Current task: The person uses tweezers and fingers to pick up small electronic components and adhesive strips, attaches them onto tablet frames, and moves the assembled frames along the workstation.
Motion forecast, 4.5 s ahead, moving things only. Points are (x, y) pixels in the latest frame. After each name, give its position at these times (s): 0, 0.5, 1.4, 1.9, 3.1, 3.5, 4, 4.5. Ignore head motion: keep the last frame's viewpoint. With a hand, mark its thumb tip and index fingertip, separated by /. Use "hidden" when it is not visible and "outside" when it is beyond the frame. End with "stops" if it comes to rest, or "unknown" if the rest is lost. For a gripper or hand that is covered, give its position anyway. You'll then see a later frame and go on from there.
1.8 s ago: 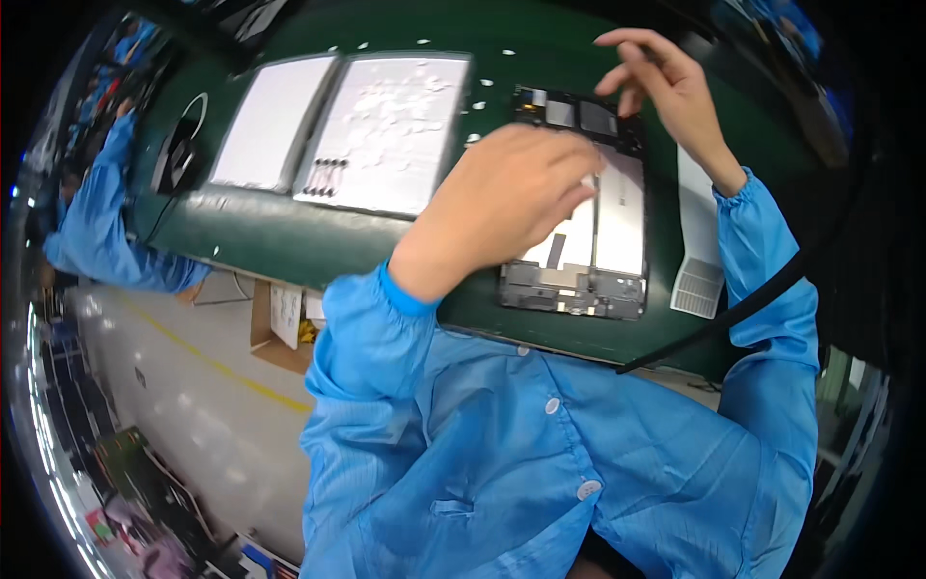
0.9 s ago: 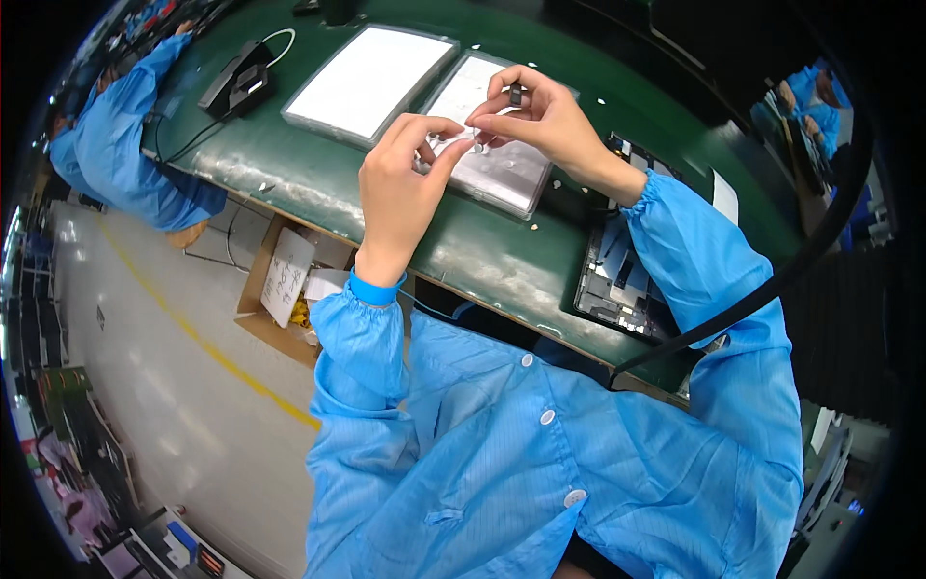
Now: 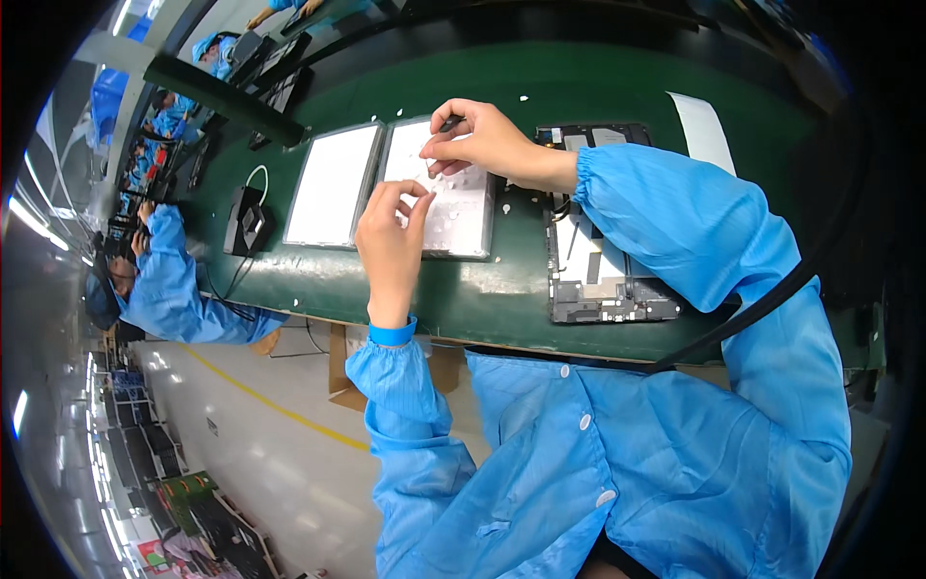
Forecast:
black tablet frame with silver panel: (605, 239) (605, 239) (605, 239) (605, 239) (547, 66) (527, 39) (442, 49) (442, 49)
black tweezers: (451, 124) (578, 50) (650, 126) (637, 128) hidden hidden hidden hidden
small black wired component: (431, 191) (529, 75) (634, 153) (628, 160) hidden hidden hidden hidden
left hand: (426, 193)/(421, 190) (525, 85)/(519, 77) (625, 154)/(617, 146) (626, 164)/(617, 159) (560, 126)/(520, 96) (598, 149)/(600, 142) (646, 241)/(670, 185) (660, 266)/(676, 240)
right hand: (427, 148)/(433, 135) (548, 60)/(550, 50) (637, 147)/(636, 119) (629, 158)/(626, 123) (622, 30)/(635, 16) (578, 4)/(583, 5) (548, 26)/(533, 4) outside

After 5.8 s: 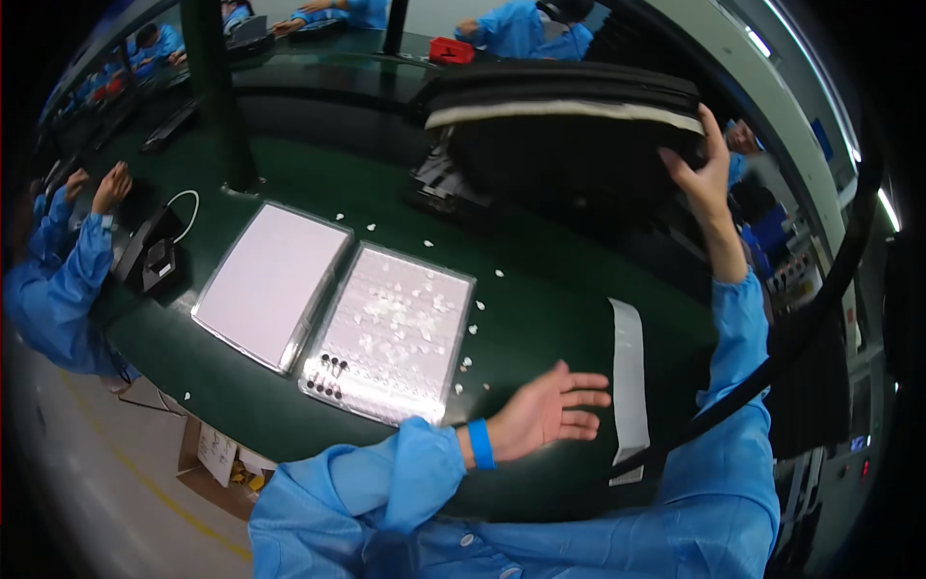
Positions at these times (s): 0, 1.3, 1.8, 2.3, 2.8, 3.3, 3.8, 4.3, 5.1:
black tablet frame with silver panel: (564, 84) (555, 401) stops
black tweezers: hidden (668, 384) (666, 409) (659, 406) (661, 409) (679, 386) (598, 266) (587, 261) (662, 407)
small gray adhesive strip: hidden (642, 431) (642, 431) (642, 431) (642, 431) (661, 399) (569, 298) hidden hidden
left hand: (564, 362)/(603, 378) (628, 395)/(627, 378) (620, 424)/(620, 410) (618, 419)/(620, 408) (617, 422)/(621, 411) (630, 419)/(630, 407) (536, 316)/(540, 292) (541, 314)/(543, 300) (631, 419)/(627, 410)
right hand: (658, 151)/(681, 96) (676, 376)/(661, 379) (659, 409)/(652, 414) (649, 410)/(645, 412) (651, 412)/(648, 414) (683, 382)/(668, 387) (584, 265)/(574, 277) (570, 263)/(566, 278) (657, 405)/(651, 407)

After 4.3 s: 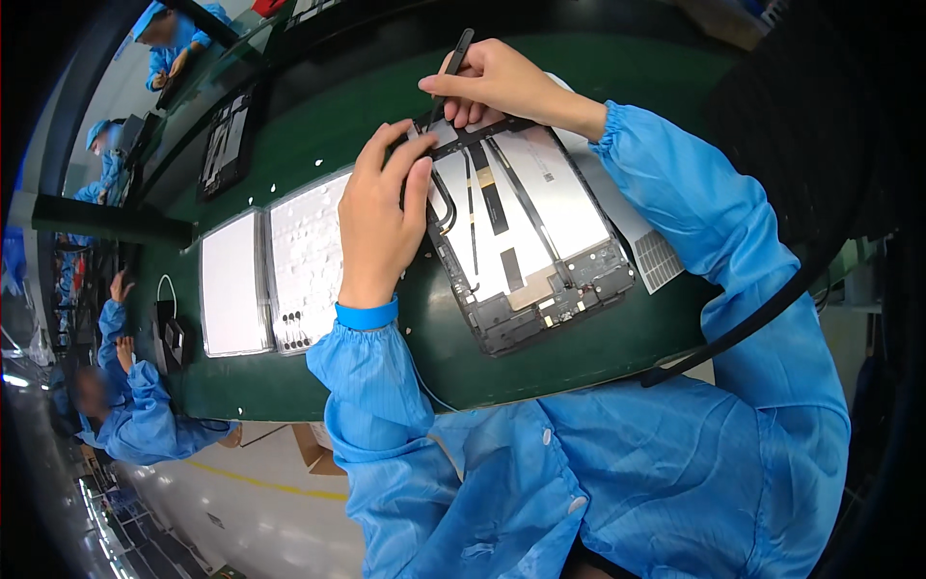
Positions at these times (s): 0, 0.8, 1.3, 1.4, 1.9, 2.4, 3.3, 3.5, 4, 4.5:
black tweezers: (450, 71) (682, 184) (685, 175) (678, 141) (508, 61) (513, 56) (288, 297) (282, 295) (278, 252) (279, 244)
small black wired component: hidden hidden hidden hidden hidden hidden (307, 322) (300, 323) (295, 304) (302, 298)
small gray adhesive strip: hidden (660, 229) (667, 213) (653, 170) (484, 108) hidden hidden hidden hidden hidden
left hand: (421, 160)/(424, 143) (628, 217)/(627, 205) (615, 225)/(616, 211) (628, 226)/(623, 211) (458, 124)/(455, 108) (485, 135)/(488, 117) (400, 317)/(410, 306) (392, 327)/(398, 314) (299, 308)/(290, 310) (303, 307)/(295, 308)
right hand: (423, 89)/(449, 101) (671, 183)/(668, 188) (677, 172)/(670, 182) (672, 133)/(661, 144) (487, 60)/(502, 81) (486, 67)/(499, 78) (320, 291)/(293, 315) (311, 307)/(290, 312) (282, 295)/(266, 278) (280, 287)/(271, 271)

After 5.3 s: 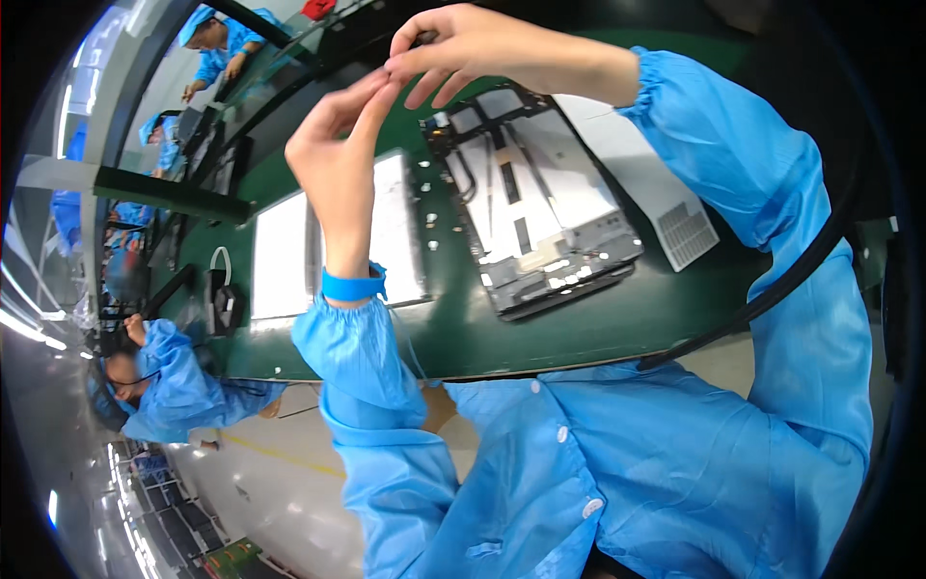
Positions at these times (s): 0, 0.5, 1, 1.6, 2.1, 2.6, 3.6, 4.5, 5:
black tablet frame with silver panel: (530, 195) (530, 195) (530, 195) (530, 195) (530, 195) (530, 195) (461, 37) (384, 74) (384, 74)
black tweezers: (425, 36) (556, 70) (551, 68) (558, 74) (565, 74) (567, 78) hidden (718, 178) (719, 162)
small black wired component: (391, 75) (530, 85) (541, 100) (541, 106) (546, 106) (541, 99) hidden hidden hidden
small gray adhesive strip: hidden hidden hidden hidden hidden hidden hidden (686, 212) (693, 186)
left hand: (389, 89)/(384, 82) (517, 82)/(509, 78) (540, 105)/(531, 101) (537, 108)/(531, 104) (540, 111)/(534, 105) (539, 103)/(529, 104) (446, 150)/(406, 130) (649, 229)/(655, 204) (640, 227)/(648, 200)
right hand: (391, 63)/(395, 68) (531, 96)/(536, 58) (536, 90)/(529, 73) (541, 101)/(542, 75) (539, 98)/(545, 79) (541, 100)/(548, 81) (485, 8)/(488, 6) (709, 177)/(706, 178) (713, 154)/(712, 162)

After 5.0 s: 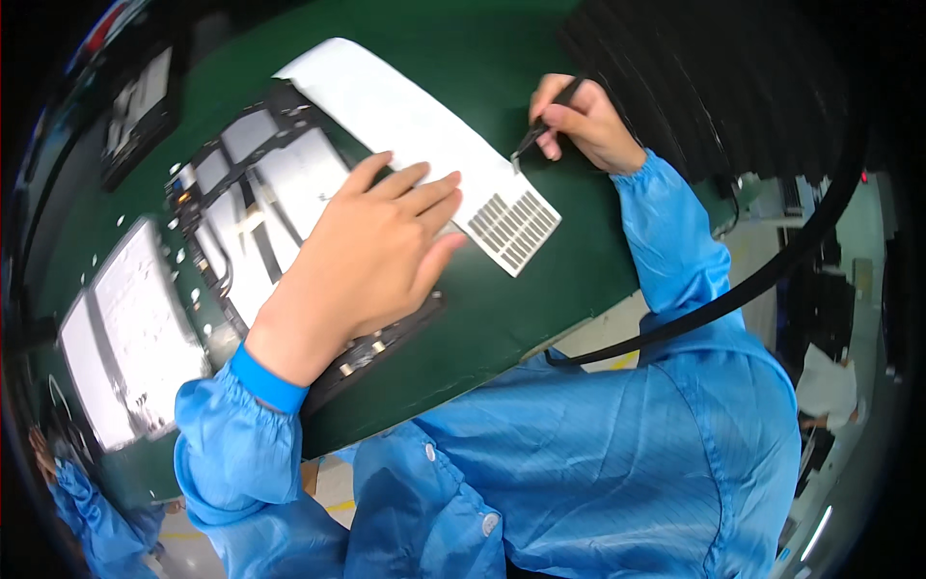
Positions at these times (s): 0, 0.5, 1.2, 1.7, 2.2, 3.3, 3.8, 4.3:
black tablet frame with silver panel: (287, 232) (324, 236) (314, 254) stops
black tweezers: (547, 117) (317, 43) (236, 102) (507, 42) (529, 136) (314, 56) (341, 8) (116, 317)
small gray adhesive strip: (515, 164) (378, 161) (195, 193) hidden hidden hidden hidden hidden
small gray adhesive strip: hidden hidden hidden hidden (501, 191) (274, 124) hidden hidden
left hand: (447, 235)/(452, 191) (226, 202)/(192, 155) (222, 219)/(212, 191) (185, 201)/(205, 160) (456, 220)/(469, 187) (261, 161)/(264, 131) (284, 193)/(271, 136) (211, 414)/(220, 405)
right hand: (540, 109)/(537, 117) (289, 50)/(298, 66) (215, 118)/(231, 120) (485, 43)/(471, 55) (518, 140)/(515, 143) (291, 59)/(306, 74) (298, 20)/(274, 30) (156, 348)/(126, 340)

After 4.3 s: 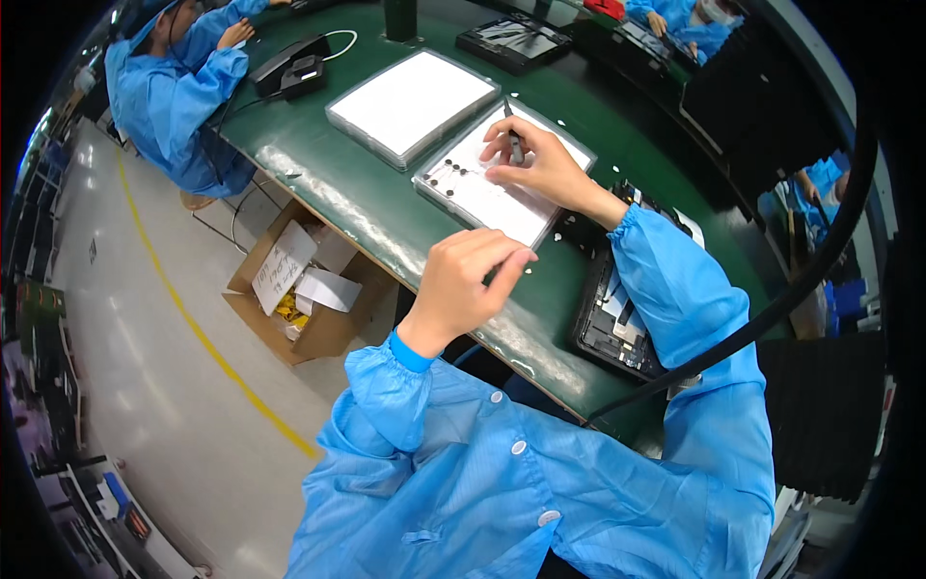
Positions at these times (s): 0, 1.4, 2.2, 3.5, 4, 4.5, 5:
black tweezers: (512, 133) (500, 131) (547, 104) (694, 234) stops
small black wired component: (485, 168) (472, 176) (508, 128) (678, 247) (667, 250) (664, 247) (663, 243)
left hand: (520, 251)/(526, 257) (460, 184)/(460, 173) (502, 138)/(495, 128) (674, 245)/(669, 237) (667, 251)/(664, 246) (663, 246)/(664, 239) (662, 241)/(659, 233)
right hand: (491, 176)/(488, 143) (483, 164)/(474, 133) (519, 124)/(525, 98) (673, 240)/(680, 221) (668, 250)/(672, 227) stops

